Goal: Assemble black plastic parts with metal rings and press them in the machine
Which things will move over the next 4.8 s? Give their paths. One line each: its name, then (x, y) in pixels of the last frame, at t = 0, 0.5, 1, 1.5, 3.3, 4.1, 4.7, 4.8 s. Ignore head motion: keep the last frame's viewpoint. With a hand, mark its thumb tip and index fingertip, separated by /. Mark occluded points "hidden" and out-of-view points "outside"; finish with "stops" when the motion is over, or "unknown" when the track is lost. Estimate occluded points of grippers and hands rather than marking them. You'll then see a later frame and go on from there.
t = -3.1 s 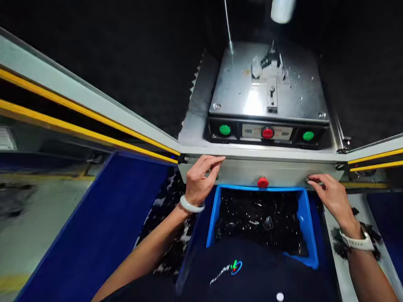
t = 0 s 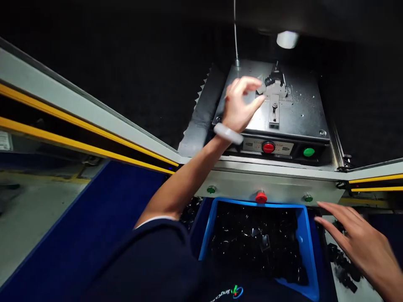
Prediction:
black plastic part with metal ring: hidden hidden hidden (251, 226) (273, 77) stops
black plastic part with metal ring: hidden hidden hidden hidden hidden hidden (235, 237) (238, 224)
left hand: (254, 113)/(255, 108) (215, 186)/(213, 175) (242, 243)/(240, 240) (239, 225)/(245, 217) (265, 97)/(262, 89) (218, 212)/(212, 210) (230, 236)/(233, 236) (234, 227)/(236, 227)
right hand: (317, 217)/(314, 198) (309, 195)/(314, 195) (273, 234)/(278, 238) (279, 234)/(278, 226) unknown

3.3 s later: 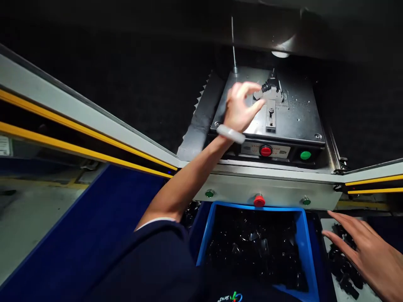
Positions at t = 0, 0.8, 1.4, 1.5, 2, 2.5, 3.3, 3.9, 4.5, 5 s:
black plastic part with metal ring: hidden hidden (233, 242) (236, 228) (257, 214) (258, 186) (270, 83) (270, 83) hidden hidden
left hand: (261, 103)/(258, 96) (216, 217)/(210, 215) (227, 241)/(231, 241) (231, 231)/(234, 232) (248, 216)/(252, 214) (258, 184)/(258, 180) (262, 100)/(259, 93) (210, 191)/(215, 181) (170, 241)/(175, 236) (126, 281)/(117, 283)

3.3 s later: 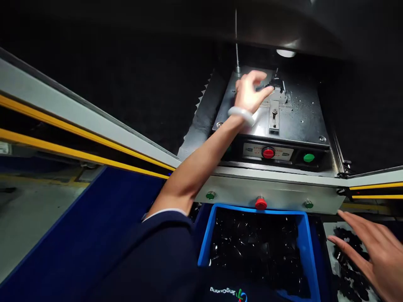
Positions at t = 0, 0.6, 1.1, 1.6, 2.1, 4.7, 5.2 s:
white paper sheet loaded with black parts: (195, 210) (195, 210) (195, 210) (195, 210) (195, 210) (103, 240) (133, 230)
left hand: (266, 102)/(263, 94) (211, 193)/(216, 183) (169, 244)/(174, 239) (124, 283)/(116, 285) (154, 236)/(138, 230) (171, 244)/(172, 245) unknown
right hand: (328, 239)/(328, 211) (308, 202)/(316, 204) (236, 255)/(237, 252) (155, 235)/(160, 228) (187, 214)/(191, 208) unknown

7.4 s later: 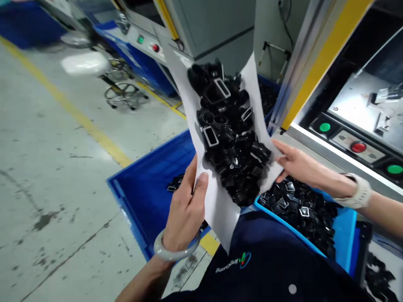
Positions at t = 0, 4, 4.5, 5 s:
left hand: (208, 171)/(204, 152) (304, 172)/(300, 166) (309, 170)/(309, 165) (297, 178)/(311, 179)

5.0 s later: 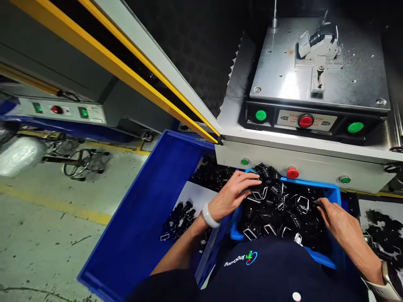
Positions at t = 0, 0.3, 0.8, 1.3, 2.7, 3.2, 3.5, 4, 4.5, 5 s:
black plastic part with metal ring: hidden (255, 182) (272, 181) (265, 163) hidden (318, 43) (318, 43) hidden hidden hidden
black plastic part with metal ring: hidden hidden hidden hidden hidden hidden hidden (285, 200) (287, 182) (293, 175)
small black plastic insert: hidden hidden (286, 190) (301, 176) hidden hidden hidden hidden hidden hidden
left hand: (249, 190)/(263, 185) (252, 176)/(256, 175) (267, 177)/(270, 175) (262, 160)/(265, 159) unknown
right hand: (321, 209)/(319, 205) (322, 201)/(319, 197) (294, 197)/(293, 194) (307, 176)/(306, 174) (392, 206)/outside (345, 181)/(354, 181) (344, 182)/(347, 180) (318, 206)/(315, 209) (325, 205)/(318, 192) (302, 177)/(300, 171)

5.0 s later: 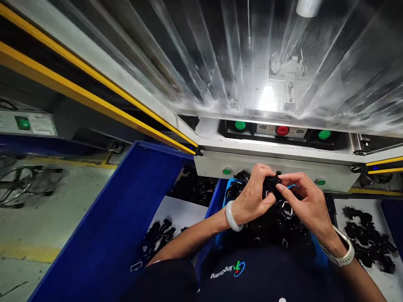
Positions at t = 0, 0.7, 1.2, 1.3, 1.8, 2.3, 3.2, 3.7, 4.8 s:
black plastic part with metal ring: (271, 183) (277, 47) (291, 56) (291, 56) (291, 56) (291, 56) (291, 56) (291, 56) hidden
black plastic part with metal ring: hidden hidden hidden hidden hidden hidden (250, 188) (270, 176) (293, 54)
left hand: (270, 191)/(277, 178) (273, 43)/(271, 46) (262, 96)/(263, 90) (241, 135)/(245, 133) (227, 169)/(228, 160) (251, 183)/(252, 178) (241, 195)/(244, 181) (270, 186)/(272, 174) (273, 78)/(271, 71)
right hand: (279, 185)/(278, 179) (289, 47)/(304, 36) (346, 208)/(348, 189) (332, 194)/(331, 182) (322, 179)/(325, 180) (304, 200)/(306, 204) (299, 199)/(297, 197) (276, 181)/(278, 183) unknown

